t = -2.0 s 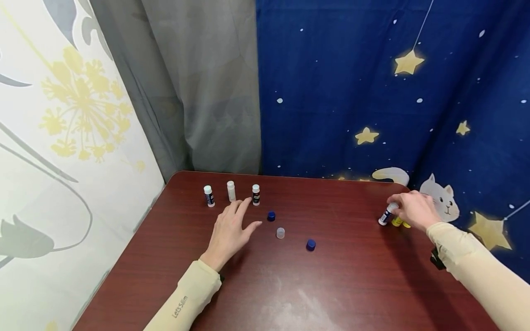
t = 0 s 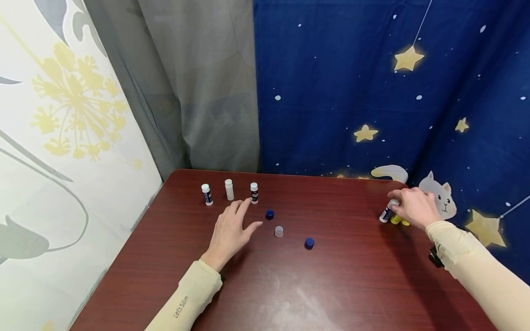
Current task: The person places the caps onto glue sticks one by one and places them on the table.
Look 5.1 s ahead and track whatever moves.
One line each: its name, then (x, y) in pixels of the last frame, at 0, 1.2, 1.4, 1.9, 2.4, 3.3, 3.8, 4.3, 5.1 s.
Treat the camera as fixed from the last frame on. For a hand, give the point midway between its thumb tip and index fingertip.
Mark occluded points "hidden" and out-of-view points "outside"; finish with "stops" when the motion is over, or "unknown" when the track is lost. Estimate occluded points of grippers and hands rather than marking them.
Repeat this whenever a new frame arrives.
left hand: (251, 211) (252, 205) (254, 205) (256, 206) (254, 198) (253, 180) (252, 185) (252, 189) (250, 185)
right hand: (386, 202) (351, 186) (335, 197) (316, 217) (313, 223) (327, 230) (329, 236) (332, 237) (331, 239)

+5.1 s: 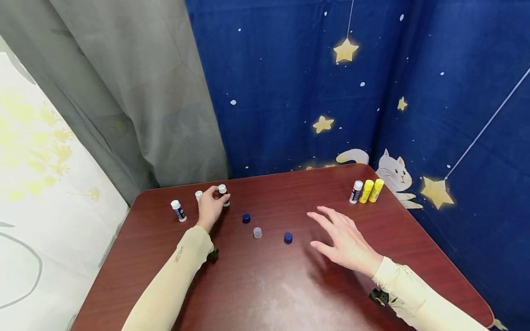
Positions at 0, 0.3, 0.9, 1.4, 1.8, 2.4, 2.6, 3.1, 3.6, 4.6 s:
dark-labelled glue stick: (224, 195) (221, 191) (222, 184) (219, 196) (218, 208) (220, 217) (219, 216) (222, 209) (226, 198) (240, 192)
blue glue stick cap: (288, 237) (288, 237) (288, 237) (288, 237) (288, 237) (288, 237) (288, 237) (287, 236) (283, 215) (263, 182)
left hand: (221, 193) (219, 189) (222, 182) (218, 195) (220, 208) (222, 215) (222, 215) (225, 207) (228, 196) (239, 189)

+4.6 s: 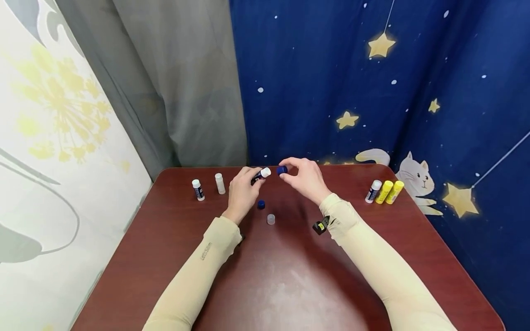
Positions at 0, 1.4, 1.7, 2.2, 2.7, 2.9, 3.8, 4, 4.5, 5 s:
dark-labelled glue stick: (260, 177) (265, 177) (265, 179) (265, 181) stops
blue glue stick cap: (282, 170) (276, 174) (275, 175) (275, 177) stops
left hand: (259, 174) (263, 177) (263, 179) (263, 181) stops
right hand: (275, 170) (269, 174) (269, 175) (269, 177) (269, 178) (269, 178) stops

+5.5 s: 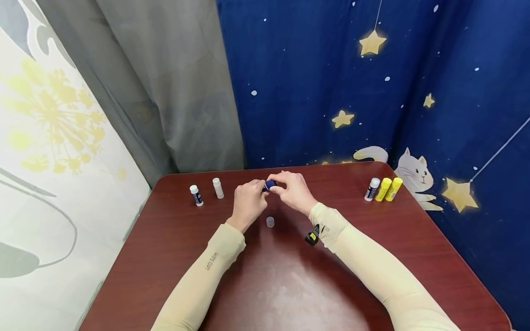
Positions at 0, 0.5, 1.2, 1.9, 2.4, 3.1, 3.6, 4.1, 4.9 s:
dark-labelled glue stick: (265, 188) (259, 190) (265, 186) (260, 184) (278, 176) (322, 165) (342, 168) (354, 179) (358, 190)
blue glue stick cap: (270, 184) (266, 186) (270, 183) (268, 178) (289, 167) (331, 156) (348, 159) (360, 170) (362, 180)
right hand: (264, 186) (260, 187) (263, 184) (262, 178) (282, 169) (324, 158) (344, 160) (354, 171) (356, 181)

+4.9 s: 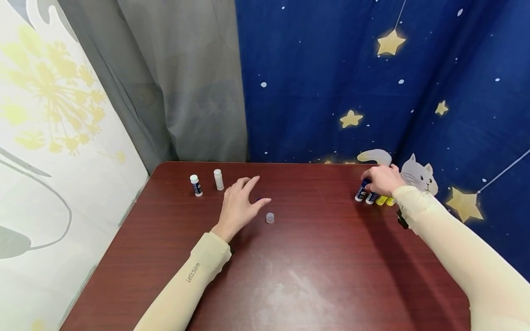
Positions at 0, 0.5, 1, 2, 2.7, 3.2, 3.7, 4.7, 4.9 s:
left hand: (260, 188) (260, 189) (258, 189) (255, 184) (258, 184) (261, 186) (229, 169) (190, 177) (191, 180)
right hand: (360, 184) (361, 186) (360, 187) (326, 162) (289, 180) (278, 190) (282, 193) (291, 201) (291, 203)

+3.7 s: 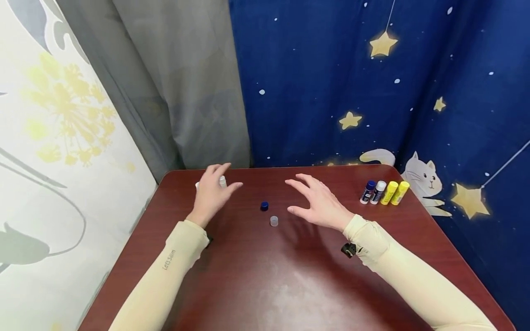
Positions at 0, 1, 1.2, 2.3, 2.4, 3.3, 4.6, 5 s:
dark-labelled glue stick: (197, 186) (201, 192) (201, 192) (198, 191) (196, 190) (208, 176) (236, 194) (230, 199)
left hand: (231, 174) (195, 185) (197, 187) (195, 189) (193, 189) (208, 176) (241, 196) (239, 201)
right hand: (283, 196) (292, 203) (293, 205) (293, 211) (292, 211) (293, 208) (261, 186) (255, 203)

